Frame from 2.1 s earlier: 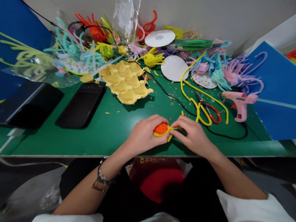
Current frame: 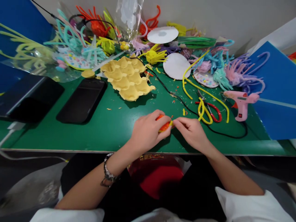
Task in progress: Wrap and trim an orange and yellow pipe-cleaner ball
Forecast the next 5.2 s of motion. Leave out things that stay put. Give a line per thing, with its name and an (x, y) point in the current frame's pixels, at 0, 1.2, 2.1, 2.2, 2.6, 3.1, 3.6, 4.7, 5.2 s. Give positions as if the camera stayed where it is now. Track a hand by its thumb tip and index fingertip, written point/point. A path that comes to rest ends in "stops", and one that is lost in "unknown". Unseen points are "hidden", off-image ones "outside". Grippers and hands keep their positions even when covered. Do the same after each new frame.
orange and yellow pipe-cleaner ball: (164, 125) (163, 126) (162, 130) (163, 130) (164, 132) (162, 134) stops
left hand: (170, 126)/(168, 122) (171, 126)/(172, 123) (172, 133)/(171, 129) (173, 137)/(171, 128) (172, 137)/(169, 124) (166, 140)/(167, 129) (167, 140)/(168, 128) (171, 141)/(169, 129) (170, 140)/(169, 130)
right hand: (172, 121)/(172, 130) (174, 126)/(168, 123) (168, 140)/(172, 132) (172, 137)/(171, 132) (164, 139)/(170, 132) (165, 138)/(168, 134) (166, 141)/(169, 136) (171, 137)/(169, 138) (168, 136)/(170, 140)

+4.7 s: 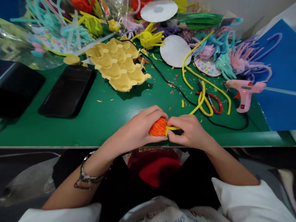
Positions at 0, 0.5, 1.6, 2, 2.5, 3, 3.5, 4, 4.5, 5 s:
orange and yellow pipe-cleaner ball: (159, 127) (157, 126) (159, 122) (161, 123) (161, 123) (156, 121) (157, 121) (157, 124) stops
left hand: (169, 135)/(166, 122) (167, 134)/(166, 123) (166, 125)/(166, 114) (166, 120)/(166, 111) (167, 122)/(167, 113) (167, 126)/(165, 116) (174, 133)/(167, 116) (171, 135)/(168, 117) (174, 142)/(167, 122) (172, 126)/(167, 124)
right hand: (169, 131)/(167, 131) (165, 130)/(168, 134) (165, 127)/(167, 124) (166, 121)/(167, 120) (166, 119)/(168, 119) (169, 125)/(164, 128) (168, 123)/(170, 125) (165, 125)/(167, 130) (166, 133)/(168, 133) (172, 125)/(169, 122)

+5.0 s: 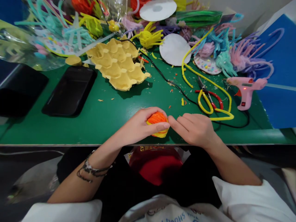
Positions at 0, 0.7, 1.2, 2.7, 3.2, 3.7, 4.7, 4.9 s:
orange and yellow pipe-cleaner ball: (157, 123) (162, 122) (160, 122) (156, 122) (156, 122) (156, 125) (152, 132) (153, 131)
left hand: (171, 123)/(166, 122) (169, 126)/(170, 113) (169, 124)/(167, 112) (168, 133)/(165, 118) (168, 132)/(165, 122) (168, 136)/(165, 127) (165, 129)/(160, 133) (165, 128)/(160, 132)
right hand: (172, 122)/(169, 120) (170, 115)/(177, 129) (168, 118)/(168, 119) (163, 125)/(167, 132) (164, 130)/(170, 132) (165, 131)/(172, 135) (164, 132)/(163, 129) (164, 132)/(163, 129)

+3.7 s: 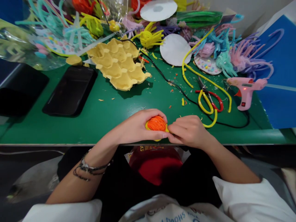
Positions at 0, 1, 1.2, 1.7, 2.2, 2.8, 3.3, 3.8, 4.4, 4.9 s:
orange and yellow pipe-cleaner ball: (157, 125) (153, 131) (153, 131) (152, 137) (156, 130) (152, 107) (158, 106) (163, 118) stops
left hand: (169, 135)/(165, 127) (166, 128)/(161, 132) (166, 128)/(160, 132) (168, 131)/(159, 139) (167, 125)/(164, 129) (159, 105)/(157, 99) (163, 112)/(153, 95) (172, 124)/(171, 112) (169, 123)/(169, 110) (169, 124)/(169, 110)
right hand: (166, 131)/(173, 135) (164, 132)/(163, 129) (165, 131)/(164, 129) (163, 137)/(164, 133) (165, 132)/(168, 129) (182, 105)/(180, 101) (171, 116)/(169, 110) (173, 111)/(170, 110) (169, 116)/(170, 113) (171, 115)/(169, 115)

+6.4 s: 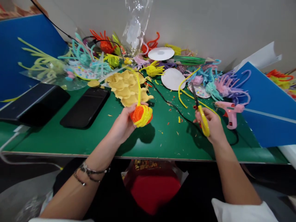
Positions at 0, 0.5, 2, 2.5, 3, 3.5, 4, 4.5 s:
orange and yellow pipe-cleaner ball: (142, 115) (147, 131) (156, 150) (148, 144) (136, 133) (139, 136) (141, 140) (140, 141)
scissors with red and yellow handles: (200, 113) (189, 121) (216, 114) (217, 112) (224, 109) (187, 125) (191, 126) (192, 127)
left hand: (137, 106)/(146, 107) (151, 110)/(151, 120) (174, 135)/(178, 140) (167, 131)/(167, 138) (150, 113)/(153, 116) (154, 115)/(159, 113) (160, 122)/(164, 121) (159, 122)/(165, 123)
right hand: (193, 113)/(195, 113) (182, 124)/(182, 122) (207, 109)/(206, 116) (211, 104)/(210, 113) (227, 100)/(219, 106) (177, 134)/(183, 126) (186, 128)/(185, 134) (187, 130)/(187, 137)

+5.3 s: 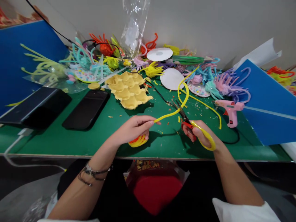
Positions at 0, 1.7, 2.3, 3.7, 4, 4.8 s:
orange and yellow pipe-cleaner ball: (138, 139) (141, 130) stops
scissors with red and yellow handles: (192, 125) (192, 124) (196, 124) (209, 111) stops
short orange pipe-cleaner piece: (148, 86) hidden hidden hidden (169, 73) hidden
right hand: (191, 128)/(189, 135) (181, 124)/(185, 121) (180, 124)/(181, 119) unknown

